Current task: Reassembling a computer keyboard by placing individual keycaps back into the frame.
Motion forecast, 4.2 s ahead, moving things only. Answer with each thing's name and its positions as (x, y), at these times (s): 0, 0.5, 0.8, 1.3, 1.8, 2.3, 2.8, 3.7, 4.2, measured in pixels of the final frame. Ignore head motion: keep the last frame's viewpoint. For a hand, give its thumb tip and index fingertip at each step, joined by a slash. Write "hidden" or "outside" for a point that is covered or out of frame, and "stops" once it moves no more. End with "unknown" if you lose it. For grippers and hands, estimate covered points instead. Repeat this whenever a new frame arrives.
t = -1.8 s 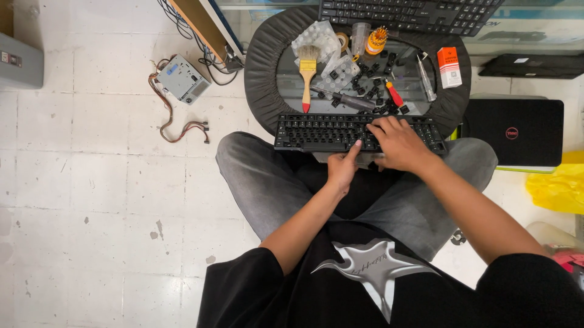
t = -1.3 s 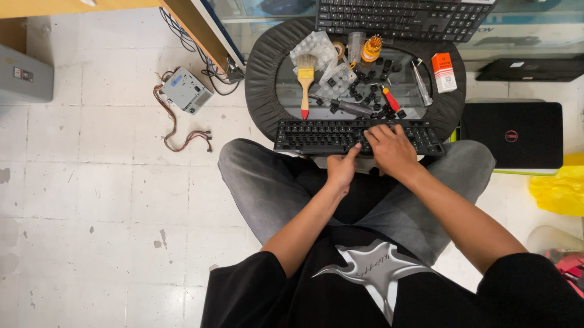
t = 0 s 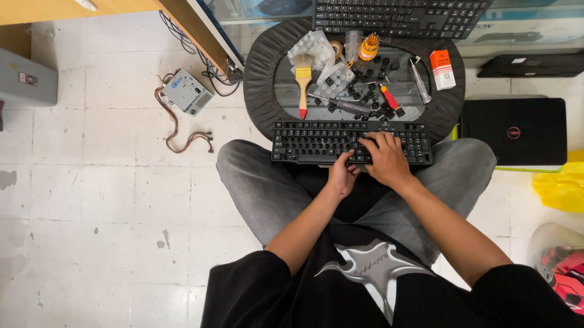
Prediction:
black keycap: hidden (342, 187) (348, 167) (358, 154) (358, 153) (351, 161) (365, 134) (373, 129) (376, 128)
left hand: (355, 149)/(347, 156) (316, 164)/(349, 166) (311, 149)/(349, 145) (354, 156)/(355, 148) (355, 155)/(354, 147) (353, 169)/(346, 154) (348, 164)/(347, 167) (346, 158)/(344, 165) (344, 157)/(343, 164)
right hand: (367, 161)/(361, 141) (362, 168)/(357, 146) (351, 174)/(349, 164) (362, 157)/(361, 146) (360, 162)/(363, 146) (357, 169)/(353, 161) (365, 141)/(364, 131) (378, 130)/(373, 122) (382, 131)/(376, 126)

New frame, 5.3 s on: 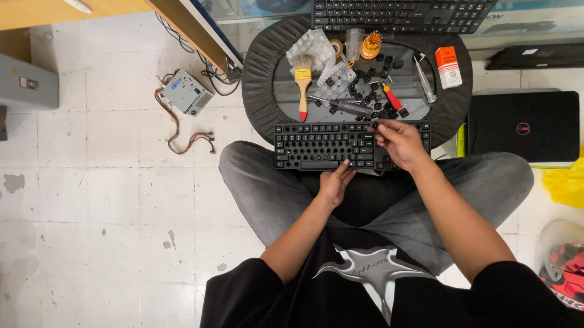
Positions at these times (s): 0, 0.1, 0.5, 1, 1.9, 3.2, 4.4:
black keycap: (375, 125) (376, 127) (373, 132) (364, 134) (367, 129) (355, 134) (361, 136)
right hand: (380, 126)/(376, 121) (375, 134)/(378, 124) (374, 135)/(373, 125) (364, 138)/(366, 130) (368, 132)/(367, 124) (356, 137)/(355, 131) (363, 139)/(362, 133)

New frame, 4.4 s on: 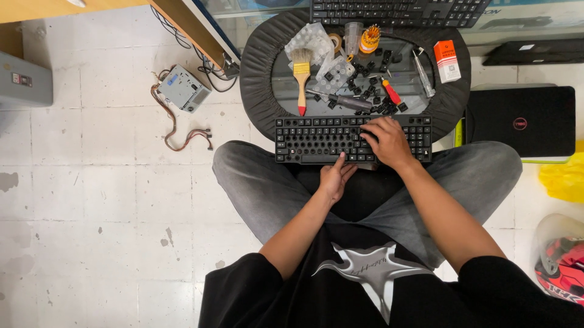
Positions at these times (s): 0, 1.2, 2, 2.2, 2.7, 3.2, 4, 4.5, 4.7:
left hand: (343, 151)/(345, 160) (343, 152)/(346, 160) (338, 150)/(342, 152) (335, 147)/(343, 146) (322, 134)/(352, 132) (344, 150)/(349, 155) (340, 150)/(342, 156) stops
right hand: (363, 134)/(362, 128) (360, 133)/(360, 131) (365, 144)/(362, 131) (366, 143)/(364, 129) (367, 141)/(366, 123) (369, 130)/(366, 124) (326, 100)/(331, 96) (336, 113)/(332, 106) (339, 116)/(336, 109)

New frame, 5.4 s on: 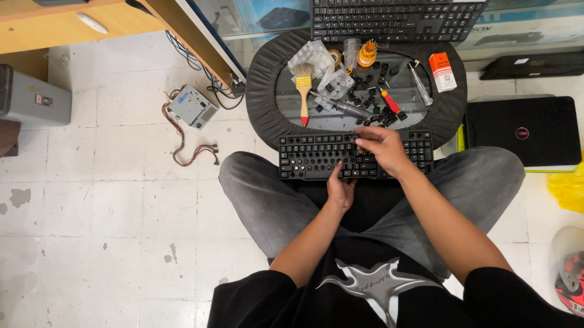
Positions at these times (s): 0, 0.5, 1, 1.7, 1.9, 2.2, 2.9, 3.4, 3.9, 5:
black keycap: (356, 137) (362, 144) (366, 147) (363, 143) (362, 142) (358, 142) (355, 143) hidden hidden hidden
left hand: (342, 156)/(339, 161) (334, 157)/(341, 156) (331, 156)/(341, 154) (330, 155)/(340, 155) (328, 156)/(339, 155) stops
right hand: (358, 143)/(358, 130) (364, 151)/(366, 141) (369, 153)/(366, 146) (365, 147)/(362, 139) (363, 145)/(362, 137) (359, 146)/(358, 140) (356, 147)/(356, 142) (356, 143)/(358, 145) (353, 145)/(360, 146) (355, 145)/(355, 145)

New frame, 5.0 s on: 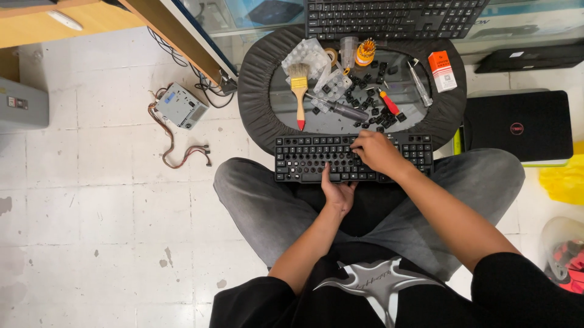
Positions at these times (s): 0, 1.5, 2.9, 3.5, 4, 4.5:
left hand: (324, 158)/(337, 158) (311, 155)/(336, 142) (327, 158)/(344, 153) stops
right hand: (355, 149)/(355, 149) (361, 172)/(364, 140) (379, 141)/(379, 134) (361, 125)/(363, 113) (312, 111)/(311, 105) (335, 112)/(333, 107)

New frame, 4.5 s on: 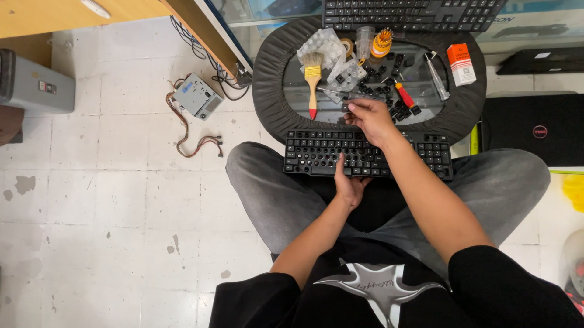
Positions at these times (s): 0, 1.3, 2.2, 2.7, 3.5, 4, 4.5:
black keycap: (346, 107) (384, 114) hidden hidden hidden hidden hidden
left hand: (339, 150)/(355, 151) (339, 149)/(352, 151) (342, 148)/(356, 149) (334, 150)/(349, 150) (333, 151)/(347, 151) (331, 149)/(346, 149) (319, 150)/(341, 142)
right hand: (349, 106)/(347, 101) (384, 119)/(386, 110) (393, 94)/(392, 85) (386, 93)/(386, 86) (386, 85)/(383, 80) (386, 89)/(385, 85) (375, 123)/(369, 119)

